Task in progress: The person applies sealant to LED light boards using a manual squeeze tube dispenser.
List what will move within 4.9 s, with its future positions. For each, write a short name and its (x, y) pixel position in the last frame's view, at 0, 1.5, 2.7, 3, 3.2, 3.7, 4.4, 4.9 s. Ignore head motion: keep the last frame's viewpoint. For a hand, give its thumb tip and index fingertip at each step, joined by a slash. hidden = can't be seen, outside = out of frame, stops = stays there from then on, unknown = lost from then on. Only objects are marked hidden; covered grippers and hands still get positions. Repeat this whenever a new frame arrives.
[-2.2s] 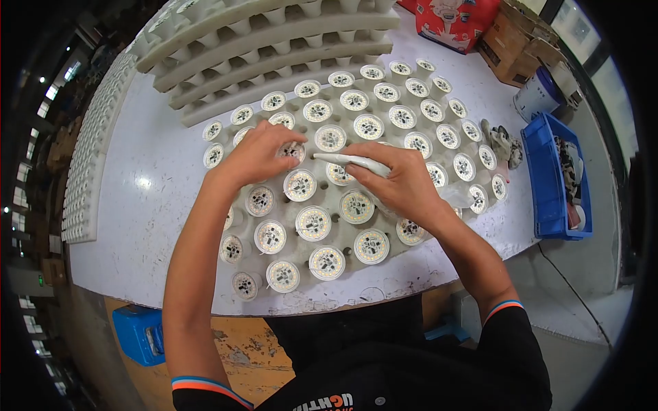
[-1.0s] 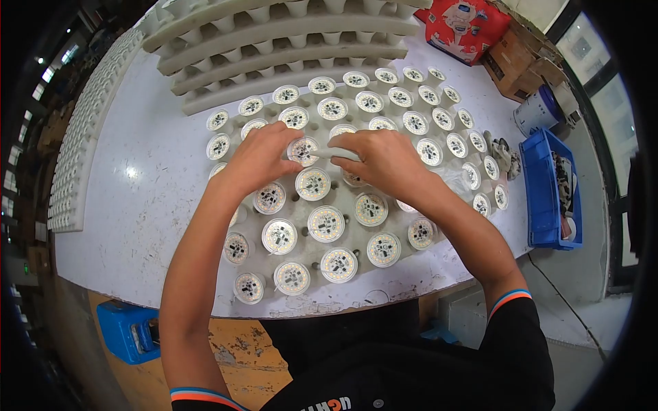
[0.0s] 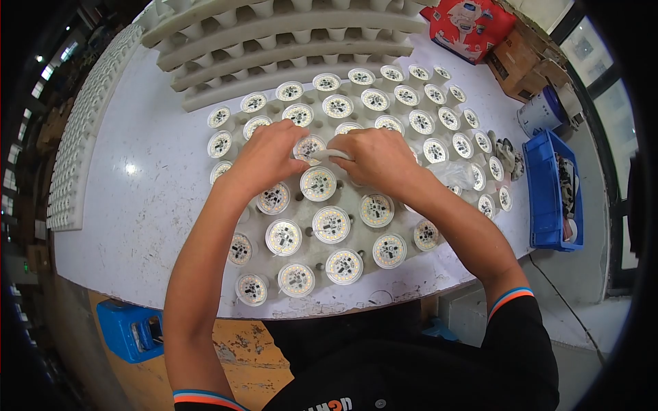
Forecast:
white sealant squeeze tube: (341, 155) (376, 129) (369, 127) (370, 128) (371, 127) (373, 125) (359, 103) (331, 120)
left hand: (301, 167)/(304, 134) (292, 113)/(284, 111) (285, 118)/(284, 103) (285, 119)/(286, 104) (285, 117)/(284, 103) (297, 107)/(288, 103) (291, 133)/(293, 105) (297, 134)/(297, 106)
right hand: (334, 162)/(342, 154) (361, 136)/(358, 118) (357, 134)/(353, 119) (357, 135)/(354, 119) (358, 133)/(355, 118) (360, 132)/(357, 116) (345, 112)/(344, 96) (323, 128)/(320, 114)

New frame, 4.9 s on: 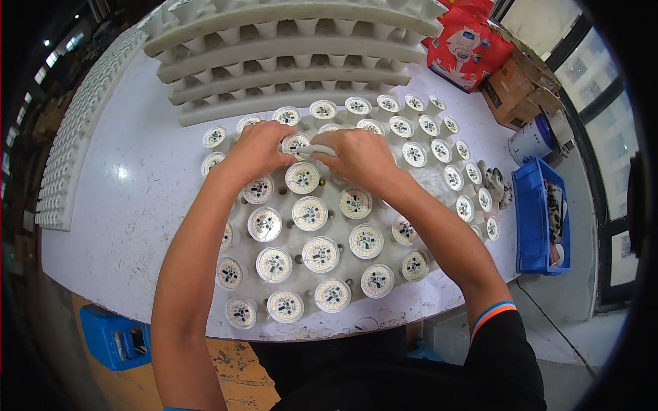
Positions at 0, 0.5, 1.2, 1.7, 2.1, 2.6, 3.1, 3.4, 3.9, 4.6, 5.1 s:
white sealant squeeze tube: (326, 150) (322, 152) (322, 151) (342, 135) (342, 135) (346, 133) (328, 113) (309, 119) (308, 121) (308, 122) (371, 95)
left hand: (291, 162)/(293, 133) (292, 161)/(293, 132) (292, 162)/(294, 133) (267, 112)/(263, 110) (285, 116)/(282, 115) (285, 128)/(270, 122) (286, 132)/(283, 110) (282, 133)/(288, 110) (285, 133)/(289, 110) (285, 134)/(289, 111) (280, 119)/(288, 93)
right hand: (318, 158)/(316, 143) (316, 159)/(315, 146) (318, 160)/(319, 151) (332, 141)/(330, 127) (331, 138)/(329, 126) (334, 136)/(333, 123) (321, 122)/(322, 109) (306, 128)/(307, 116) (306, 129)/(307, 119) (306, 128)/(308, 121) (357, 104)/(356, 88)

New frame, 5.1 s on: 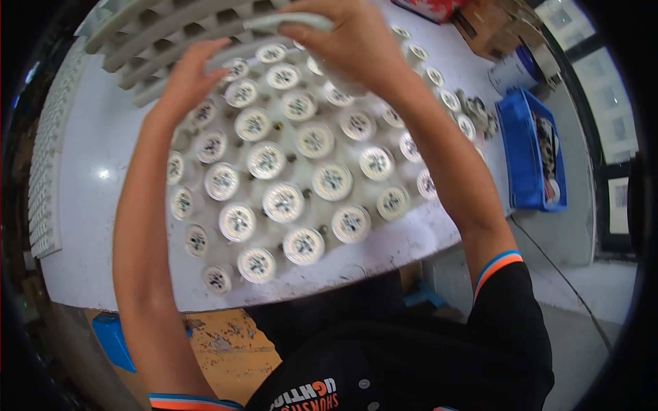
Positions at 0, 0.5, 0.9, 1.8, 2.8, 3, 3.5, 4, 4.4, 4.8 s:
white sealant squeeze tube: (303, 20) (457, 216) (447, 232) (443, 229) (417, 233) (403, 235) (393, 233) (392, 233) (393, 234) (408, 229)
left hand: (223, 72)/(227, 44) (340, 239)/(344, 225) (350, 233)/(351, 215) (360, 247)/(361, 238) (354, 241)/(349, 208) (353, 244)/(358, 208) (350, 244)/(357, 205) (352, 244)/(359, 206) (352, 246)/(359, 206) (335, 231)/(337, 201)
right hand: (287, 31)/(286, 17) (439, 224)/(441, 200) (431, 239)/(432, 218) (428, 237)/(427, 216) (410, 241)/(408, 221) (398, 242)/(395, 223) (392, 240)/(387, 223) (393, 239)/(387, 225) (394, 241)/(389, 227) (400, 236)/(395, 219)

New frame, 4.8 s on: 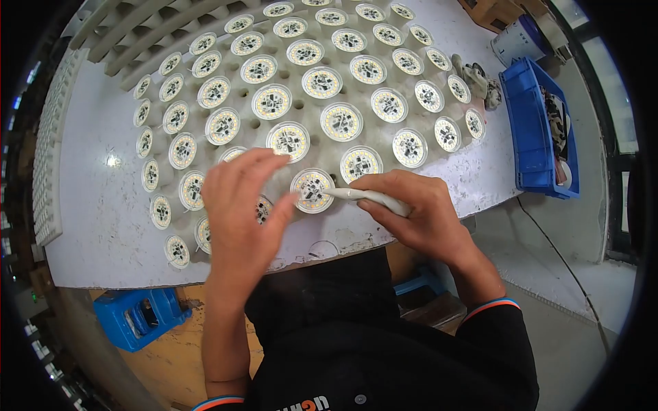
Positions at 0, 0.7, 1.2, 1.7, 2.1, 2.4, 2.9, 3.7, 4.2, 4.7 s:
white sealant squeeze tube: (374, 197) (379, 196) (382, 171) (339, 149) (331, 151) (331, 152) (332, 153) (351, 137) stops
left hand: (284, 197)/(280, 161) (283, 162)/(275, 151) (293, 160)/(267, 131) (288, 168)/(286, 119) (289, 169)/(286, 119) (289, 169)/(286, 120) (288, 169)/(287, 120) (252, 113)/(251, 97) (263, 115)/(269, 96) (257, 87)/(249, 86)
right hand: (364, 206)/(356, 184) (369, 202)/(361, 181) (368, 180)/(366, 156) (334, 158)/(328, 139) (331, 159)/(327, 143) (331, 158)/(327, 144) (331, 158)/(333, 146) (339, 146)/(332, 125) stops

